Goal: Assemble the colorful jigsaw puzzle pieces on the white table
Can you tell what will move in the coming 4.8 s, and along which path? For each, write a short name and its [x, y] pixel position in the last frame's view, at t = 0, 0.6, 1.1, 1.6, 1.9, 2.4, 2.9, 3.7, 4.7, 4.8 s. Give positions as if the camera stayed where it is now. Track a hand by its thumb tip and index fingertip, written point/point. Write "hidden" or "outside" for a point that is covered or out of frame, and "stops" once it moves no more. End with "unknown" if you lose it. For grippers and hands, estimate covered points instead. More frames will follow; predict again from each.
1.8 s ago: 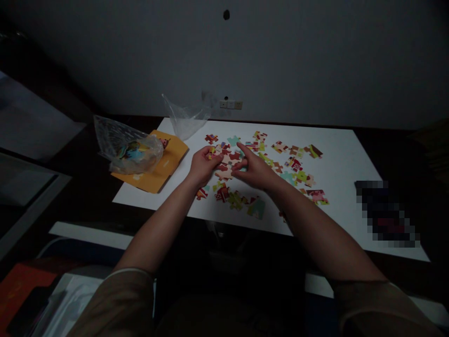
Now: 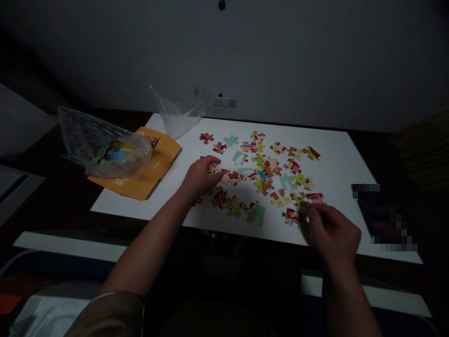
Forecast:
blue and brown puzzle piece: [263, 175] [263, 175] [263, 175] [263, 175] [263, 175] [263, 175] [263, 175] [273, 178] [305, 224] [304, 224]
left hand: [220, 175]/[221, 165] [221, 171]/[221, 171] [230, 189]/[234, 172] [233, 201]/[234, 173] [235, 201]/[233, 175] [234, 202]/[237, 174] [236, 195]/[240, 175] [269, 182]/[282, 170] [289, 240]/[293, 222] [289, 239]/[292, 220]
right hand: [307, 208]/[306, 206] [313, 209]/[307, 208] [330, 218]/[319, 213] [328, 219]/[318, 215] [318, 218]/[330, 230] [316, 219]/[332, 236] [316, 217]/[331, 237] [325, 211]/[330, 230] [312, 228]/[316, 226] [309, 229]/[313, 222]

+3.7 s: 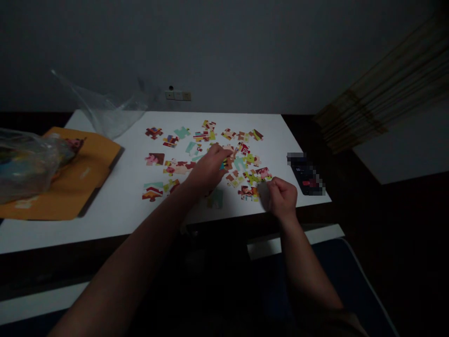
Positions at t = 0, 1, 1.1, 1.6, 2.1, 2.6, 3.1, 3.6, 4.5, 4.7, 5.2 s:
blue and brown puzzle piece: [227, 164] [258, 198] [257, 199] [254, 200] [256, 202] [251, 202] [246, 203] [230, 201] [231, 205] stops
left hand: [224, 169]/[232, 155] [247, 215]/[248, 199] [247, 215]/[247, 198] [248, 214]/[250, 197] [250, 216]/[252, 194] [214, 218]/[212, 195] [216, 217]/[213, 195] [214, 210]/[207, 191] [208, 214]/[209, 210] stops
right hand: [269, 182]/[274, 197] [262, 200]/[266, 197] [261, 201]/[264, 194] [255, 202]/[259, 199] [255, 201]/[259, 197] [253, 202]/[257, 198] [250, 202]/[255, 197] [234, 201]/[239, 196] [235, 179]/[229, 169] [236, 178]/[231, 174] [240, 179]/[237, 179]

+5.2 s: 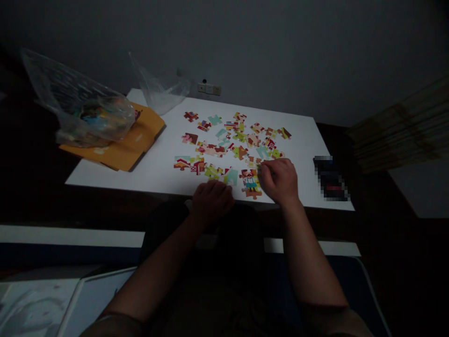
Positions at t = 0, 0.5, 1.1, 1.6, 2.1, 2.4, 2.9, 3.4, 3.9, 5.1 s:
red, orange and mint puzzle piece: [182, 163] [182, 163] [182, 166] [179, 167] [173, 164] [168, 162] [164, 158] [166, 170] [180, 180] hidden
left hand: [229, 192]/[229, 191] [177, 169]/[178, 158] [185, 170]/[180, 160] [183, 172]/[176, 160] [173, 169]/[174, 157] [170, 166]/[165, 158] [159, 156]/[158, 147] [163, 173]/[163, 160] [181, 188]/[178, 174] [199, 188]/[206, 171]
right hand: [264, 168]/[260, 167] [266, 167]/[263, 166] [265, 167]/[263, 167] [208, 177]/[208, 164] [197, 173]/[193, 159] [194, 175]/[187, 159] [198, 175]/[184, 158] [211, 164]/[202, 157] [222, 182]/[215, 182] [204, 194]/[197, 189]

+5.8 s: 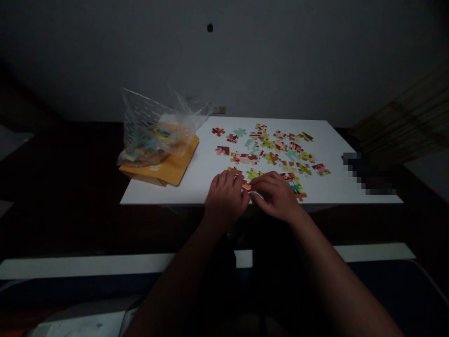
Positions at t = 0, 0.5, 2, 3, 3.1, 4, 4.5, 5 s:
left hand: [245, 191]/[243, 178] [249, 189]/[243, 177] [241, 186]/[240, 178] [240, 186]/[237, 175] stops
right hand: [251, 195]/[251, 193] [254, 192]/[252, 191] [249, 193]/[248, 191] [341, 174]/[332, 163] [341, 172]/[335, 157] [330, 169]/[329, 163] [327, 167]/[320, 164] [332, 168]/[330, 168]

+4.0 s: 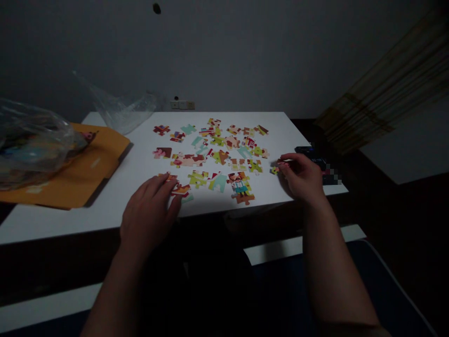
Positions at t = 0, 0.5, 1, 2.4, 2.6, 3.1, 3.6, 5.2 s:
yellow, peach and red puzzle piece: [214, 123] [214, 123] [214, 123] [214, 123] [214, 123] [214, 123] [213, 121] [188, 140]
left hand: [177, 194]/[177, 181] [175, 195]/[176, 181] [175, 196]/[177, 179] [173, 199]/[173, 182] [173, 198]/[172, 181] [172, 198]/[174, 181] [175, 199]/[177, 183] [181, 135]/[182, 133]
right hand: [279, 165]/[279, 159] [275, 164]/[271, 161] [281, 164]/[280, 164] [275, 168]/[273, 168] [275, 168]/[273, 169] [230, 131]/[227, 132] [215, 130]/[211, 122] [232, 133]/[231, 130]

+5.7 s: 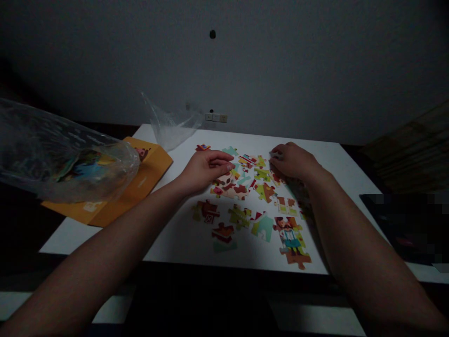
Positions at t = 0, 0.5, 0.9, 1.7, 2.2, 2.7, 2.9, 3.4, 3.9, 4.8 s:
peach and brown puzzle section: [229, 190] [229, 190] [231, 191] [228, 192] [227, 190] [226, 190] [225, 190] [236, 190] [241, 190] [234, 192]
yellow, peach and red puzzle piece: [230, 171] [237, 168] [244, 169] [245, 189] [243, 190] [241, 190] [241, 190] [251, 191] stops
peach puzzle piece with striped edge: hidden hidden hidden hidden hidden hidden hidden hidden [283, 156] [268, 162]
left hand: [234, 168]/[233, 161] [235, 169]/[234, 160] [230, 194]/[235, 188] [224, 195]/[227, 191] [224, 195]/[228, 189] [225, 195]/[229, 188] [226, 195]/[229, 188] [235, 195]/[241, 191] [236, 197]/[246, 196] [227, 194]/[229, 190]

